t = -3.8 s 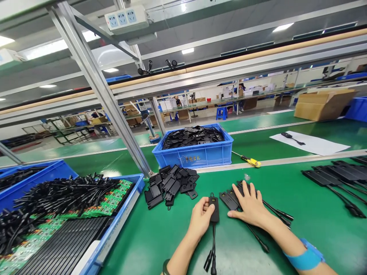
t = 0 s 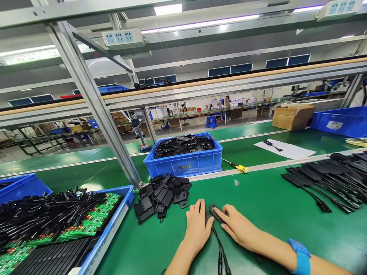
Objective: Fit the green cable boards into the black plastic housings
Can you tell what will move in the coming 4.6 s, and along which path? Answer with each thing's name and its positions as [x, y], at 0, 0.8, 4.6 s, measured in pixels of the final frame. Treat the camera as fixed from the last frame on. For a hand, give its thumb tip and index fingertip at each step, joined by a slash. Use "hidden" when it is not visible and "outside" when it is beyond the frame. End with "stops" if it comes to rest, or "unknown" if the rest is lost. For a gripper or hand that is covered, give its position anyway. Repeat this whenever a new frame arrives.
black housing with cables: [206, 218] [292, 172] hidden
black housing with cables: [217, 215] [291, 168] hidden
bunch of green cable boards: [101, 212] [101, 212] [100, 199]
left hand: [211, 218]/[204, 201] [217, 223]/[210, 202] [74, 215]/[71, 215]
right hand: [224, 225]/[213, 211] [289, 171]/[290, 163] unknown

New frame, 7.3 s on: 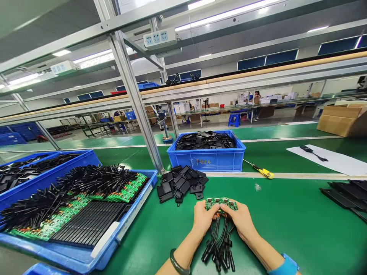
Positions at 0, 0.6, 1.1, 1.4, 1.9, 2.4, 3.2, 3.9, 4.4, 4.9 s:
bunch of green cable boards: [221, 204] [223, 203] [225, 204] [225, 204] [226, 202] [216, 200] [162, 211] stops
single green cable board: hidden hidden hidden hidden hidden [225, 199] [227, 194] [226, 195] [217, 198] [217, 200]
black plastic housing half: hidden hidden hidden hidden hidden hidden hidden [168, 195] [207, 200] [212, 202]
left hand: [220, 204]/[219, 207] [218, 200]/[220, 201] [222, 204]/[221, 206] [224, 211]/[223, 204] [223, 205]/[223, 204] [227, 212]/[215, 197] [164, 228]/[158, 202] [167, 199]/[167, 193] [206, 196]/[206, 190] [219, 204]/[212, 191]
right hand: [220, 205]/[220, 204] [225, 198]/[224, 199] [221, 205]/[221, 201] [221, 204]/[222, 203] [222, 201]/[223, 200] [221, 202]/[219, 199] [227, 202]/[228, 204] [227, 201]/[227, 204] [225, 205]/[223, 201] [224, 206]/[225, 207]

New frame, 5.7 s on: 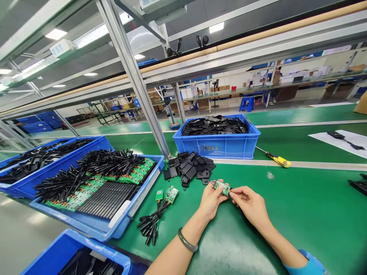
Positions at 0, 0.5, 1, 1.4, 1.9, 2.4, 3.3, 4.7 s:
single green cable board: [222, 188] [222, 188] [220, 190] [220, 191] [220, 189] [224, 198] stops
black plastic housing half: [218, 189] [218, 187] [219, 189] [219, 190] [220, 188] [224, 198] stops
left hand: [224, 185]/[222, 182] [224, 186]/[222, 182] [222, 185]/[219, 182] [222, 185]/[218, 182] [223, 187]/[219, 183] [230, 197]/[231, 197] [229, 203]/[233, 207] [229, 203]/[233, 207]
right hand: [230, 193]/[230, 194] [229, 194]/[230, 195] [224, 200]/[230, 207] [226, 199]/[229, 208] [226, 198]/[231, 207] [232, 195]/[228, 193] [231, 196]/[229, 196] [231, 197]/[228, 197]

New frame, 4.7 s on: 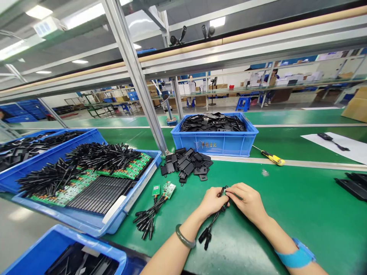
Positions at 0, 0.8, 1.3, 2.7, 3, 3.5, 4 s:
black plastic housing half: [222, 194] [224, 193] [228, 191] [228, 195] [223, 199] [222, 201] [222, 202]
left hand: [226, 199]/[230, 202] [233, 194]/[232, 194] [237, 196]/[236, 185] [233, 191]/[237, 193] [226, 186]/[227, 206] [224, 189]/[227, 203] [225, 190]/[227, 205]
right hand: [229, 192]/[226, 192] [230, 190]/[229, 191] [233, 186]/[231, 187] [232, 188]/[229, 187] [232, 194]/[225, 193] [231, 199]/[226, 199] [231, 198]/[227, 200]

